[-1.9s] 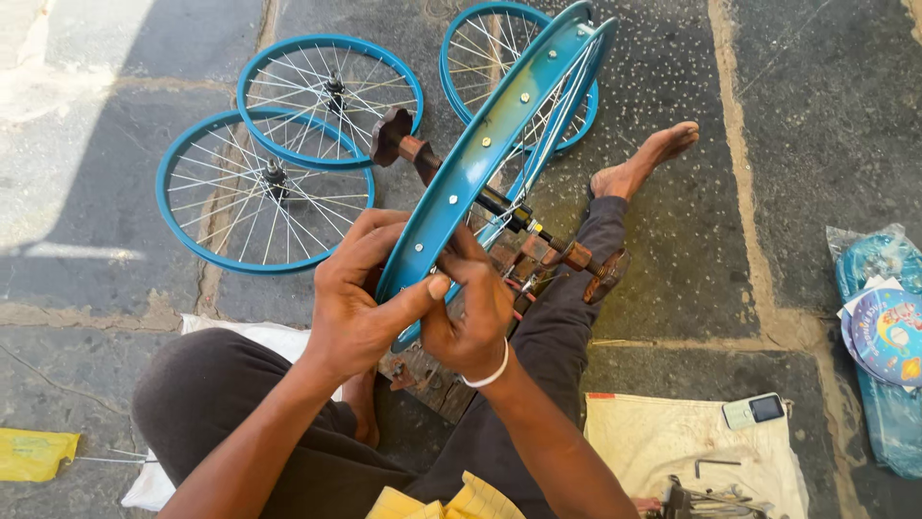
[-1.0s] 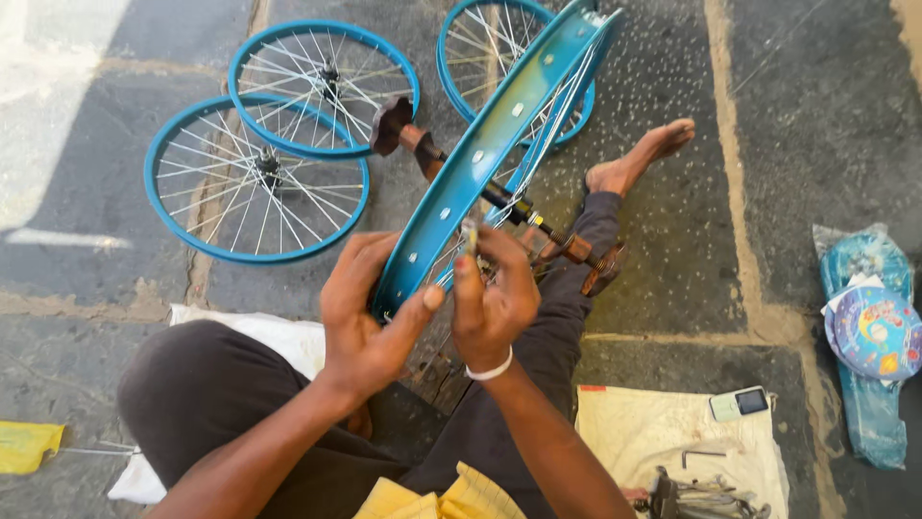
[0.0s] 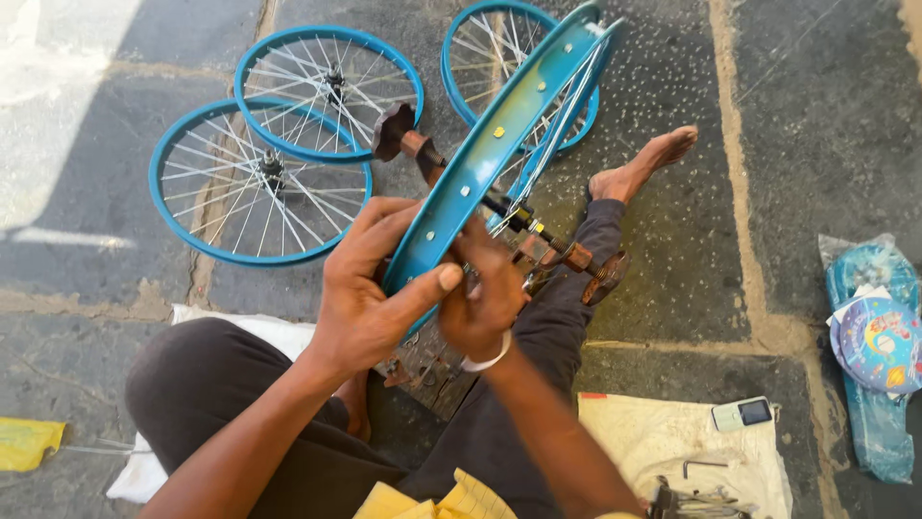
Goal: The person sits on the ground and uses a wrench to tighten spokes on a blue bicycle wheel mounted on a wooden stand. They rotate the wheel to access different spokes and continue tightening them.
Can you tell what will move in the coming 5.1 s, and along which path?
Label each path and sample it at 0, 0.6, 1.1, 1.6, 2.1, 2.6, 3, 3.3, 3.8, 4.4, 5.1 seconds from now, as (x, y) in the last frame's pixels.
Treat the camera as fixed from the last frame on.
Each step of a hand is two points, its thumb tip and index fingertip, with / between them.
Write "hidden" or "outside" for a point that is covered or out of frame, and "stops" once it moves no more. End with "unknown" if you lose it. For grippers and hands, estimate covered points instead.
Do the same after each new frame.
blue spoked bicycle wheel: (500, 164) (499, 153) (509, 157) (479, 167) (474, 167) (478, 172) (479, 174) (476, 171) (482, 163) (474, 167) (485, 156)
small round metal spoke wrench: (470, 274) (481, 260) (473, 264) (502, 279) (518, 258) (522, 262) (520, 265) (520, 264) (525, 262) (520, 260) (466, 232)
left hand: (454, 271)/(439, 205) (456, 269)/(434, 194) (463, 263)/(443, 188) (353, 229)/(380, 217) (358, 293)/(363, 289) (415, 322)/(396, 304) (418, 318)/(400, 310) (408, 306)/(386, 313) (454, 216)/(412, 166) (399, 297)/(377, 286) (447, 258)/(423, 193)
right hand: (444, 249)/(459, 225) (446, 244)/(455, 204) (439, 243)/(466, 215) (497, 286)/(496, 285) (483, 241)/(516, 264) (487, 242)/(520, 267) (487, 245)/(513, 269) (484, 244)/(513, 263) (487, 242)/(518, 262) (489, 245)/(510, 272) (447, 234)/(467, 194)

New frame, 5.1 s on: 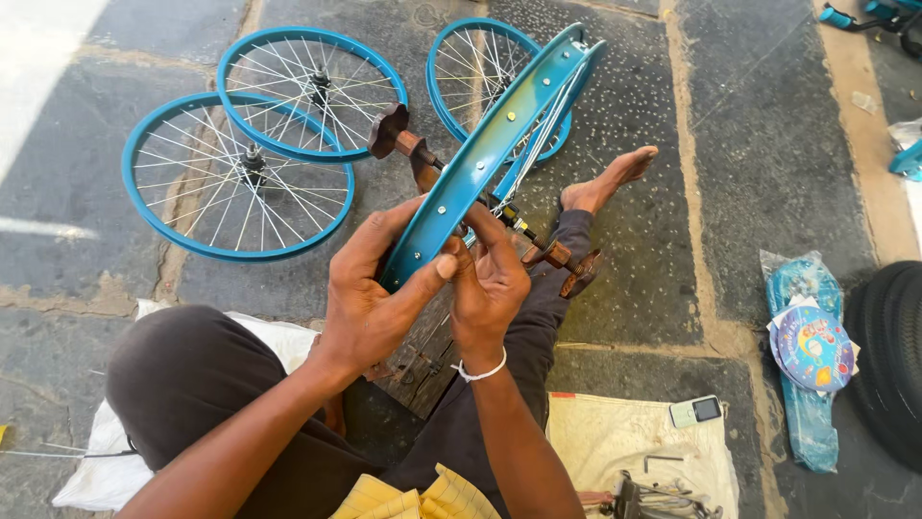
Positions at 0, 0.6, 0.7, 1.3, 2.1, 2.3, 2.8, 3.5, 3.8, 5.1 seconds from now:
blue spoked bicycle wheel: (490, 166) (502, 151) (501, 149) (497, 159) (502, 166) (501, 174) (504, 161) (499, 164) (509, 162) (450, 184)
small round metal spoke wrench: (465, 238) (469, 232) (464, 237) (461, 249) (462, 258) (459, 277) (473, 274) (459, 258) (472, 254) (494, 267)
left hand: (449, 262)/(430, 198) (452, 259)/(414, 188) (450, 259)/(412, 190) (450, 269)/(433, 208) (451, 269)/(428, 219) (453, 270)/(434, 210) (454, 272)/(438, 214) (451, 270)/(426, 215) (464, 265)/(431, 208) (363, 304)/(363, 296)
right hand: (447, 239)/(468, 201) (455, 224)/(470, 196) (441, 235)/(449, 192) (428, 247)/(459, 228) (417, 240)/(453, 227) (438, 260)/(453, 247) (448, 256)/(463, 227) (449, 261)/(436, 204) (437, 245)/(464, 224) (455, 249)/(481, 277)

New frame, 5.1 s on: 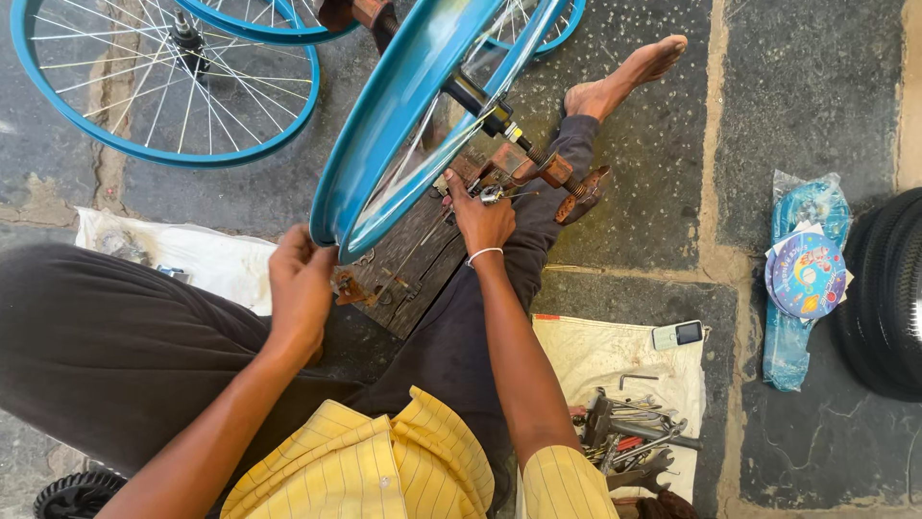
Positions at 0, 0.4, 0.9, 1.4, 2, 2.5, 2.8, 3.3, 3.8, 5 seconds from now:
blue spoked bicycle wheel: (439, 94) (446, 99) (454, 97) (493, 88) (448, 86) (488, 109) (509, 82) (505, 81) (462, 92) (464, 103)
small round metal spoke wrench: (490, 195) (493, 202) (491, 201) (496, 205) (464, 210) (441, 209) (444, 172) (447, 208) (525, 245) (369, 256)
left hand: (336, 244)/(336, 234) (380, 267)/(357, 248) (369, 252)/(337, 239) (467, 128)/(417, 40) (355, 268)/(332, 240) (410, 242)/(375, 165) (434, 208)/(401, 153) (445, 210)/(420, 122) (328, 160)/(348, 171) (430, 116)/(422, 121)
right hand: (445, 173)/(475, 204) (449, 179)/(478, 209) (447, 179)/(480, 213) (453, 177)/(467, 208) (446, 207)/(469, 227) (403, 202)/(411, 159) (427, 191)/(405, 118) (413, 184)/(436, 142) (517, 259)/(516, 247) (337, 262)/(371, 259)

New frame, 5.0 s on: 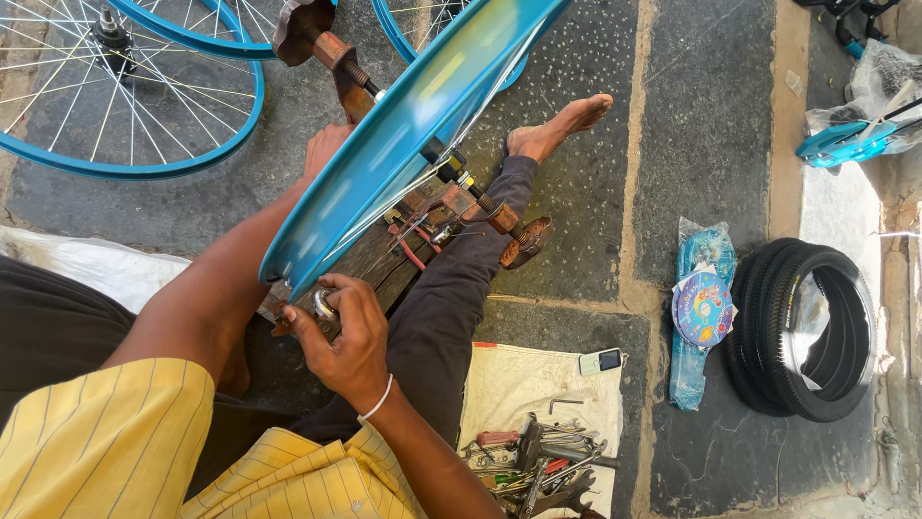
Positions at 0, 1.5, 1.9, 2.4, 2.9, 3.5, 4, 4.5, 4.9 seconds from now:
blue spoked bicycle wheel: (411, 141) (391, 153) (388, 152) (413, 158) (397, 145) (424, 148) (451, 153) (497, 145) (497, 149)
small round metal spoke wrench: (326, 304) (393, 219) (395, 218) (396, 216) (393, 217) (421, 275) (421, 262) (420, 244) (422, 252)
left hand: (377, 152)/(368, 155) (281, 294)/(282, 296) (325, 299)/(304, 287) (330, 250)/(291, 204) (329, 279)/(299, 257) (280, 298)/(260, 257) (348, 305)/(323, 227) (410, 294)/(362, 192) (414, 296)/(380, 215)
right hand: (292, 311)/(328, 308) (387, 231)/(394, 217) (388, 229)/(395, 217) (390, 230)/(397, 218) (387, 229)/(395, 216) (437, 298)/(422, 278) (564, 459)/(570, 411) (395, 251)/(411, 212) (385, 234)/(402, 204)

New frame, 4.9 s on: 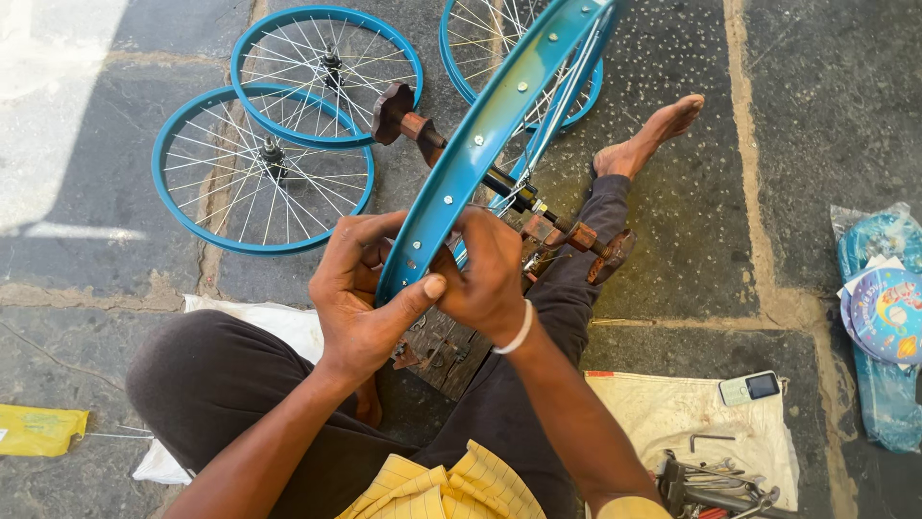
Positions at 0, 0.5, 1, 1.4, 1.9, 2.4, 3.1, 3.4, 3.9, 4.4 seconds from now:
blue spoked bicycle wheel: (497, 151) (479, 148) (481, 149) (477, 150) (487, 147) (486, 144) (489, 144) (498, 148) (485, 140) (485, 134)
small round metal spoke wrench: (452, 248) (446, 250) (445, 255) (456, 234) (448, 226) (461, 232) (465, 239) (458, 261) (456, 232) (467, 231)
left hand: (436, 279)/(406, 217) (426, 274)/(395, 216) (427, 274)/(400, 207) (427, 289)/(391, 214) (437, 255)/(404, 199) (438, 258)/(421, 194) (441, 260)/(411, 201) (448, 266)/(429, 198) (437, 263)/(409, 204) (445, 247)/(401, 150)
right hand: (421, 237)/(429, 210) (417, 245)/(430, 220) (415, 232)/(432, 212) (448, 263)/(463, 243) (435, 245)/(419, 184) (433, 229)/(453, 199) (432, 221)/(440, 194) (431, 252)/(447, 220) (438, 239)/(432, 189) (447, 215)/(463, 181)

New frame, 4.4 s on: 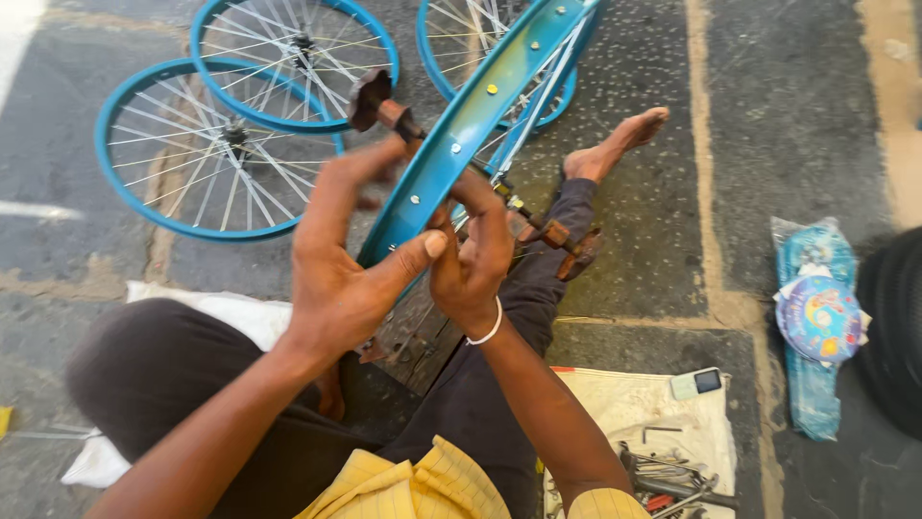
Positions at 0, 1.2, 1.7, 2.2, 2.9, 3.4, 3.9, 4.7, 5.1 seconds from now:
blue spoked bicycle wheel: (483, 130) (439, 177) (436, 174) (453, 140) (465, 151) (468, 151) (475, 144) (485, 146) (471, 148)
small round metal spoke wrench: (458, 225) (451, 242) (449, 243) (395, 254) (431, 243) (440, 241) (433, 231) (442, 244) (441, 243)
left hand: (441, 238)/(403, 138) (364, 314)/(358, 296) (380, 307)/(365, 304) (385, 285)/(361, 224) (413, 264)/(385, 212) (421, 270)/(389, 190) (424, 266)/(390, 209) (427, 264)/(391, 202) (428, 250)/(392, 150)
right hand: (439, 208)/(455, 176) (448, 255)/(455, 243) (447, 258)/(453, 245) (395, 260)/(406, 230) (404, 240)/(407, 187) (405, 236)/(435, 197) (419, 231)/(406, 197) (403, 226)/(432, 197) (412, 232)/(433, 196)

